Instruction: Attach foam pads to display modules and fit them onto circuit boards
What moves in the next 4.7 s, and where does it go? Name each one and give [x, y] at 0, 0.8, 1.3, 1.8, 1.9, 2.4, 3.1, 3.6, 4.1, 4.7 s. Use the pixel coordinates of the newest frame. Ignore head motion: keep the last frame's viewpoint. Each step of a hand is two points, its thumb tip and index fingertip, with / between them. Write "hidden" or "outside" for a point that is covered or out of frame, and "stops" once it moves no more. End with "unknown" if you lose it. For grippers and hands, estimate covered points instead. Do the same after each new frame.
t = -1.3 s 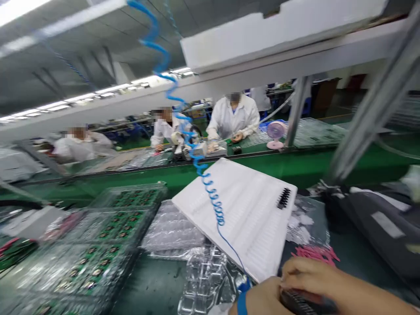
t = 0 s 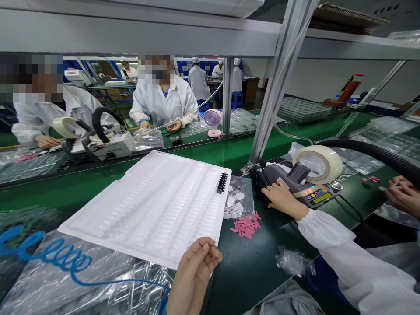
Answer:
small black display module: [220, 191] [220, 191] [220, 191] [220, 191] [220, 191] [220, 191] [220, 189] [204, 245] [201, 242] [211, 241]
right hand: [266, 201]/[265, 193] [221, 199]/[222, 202] unknown

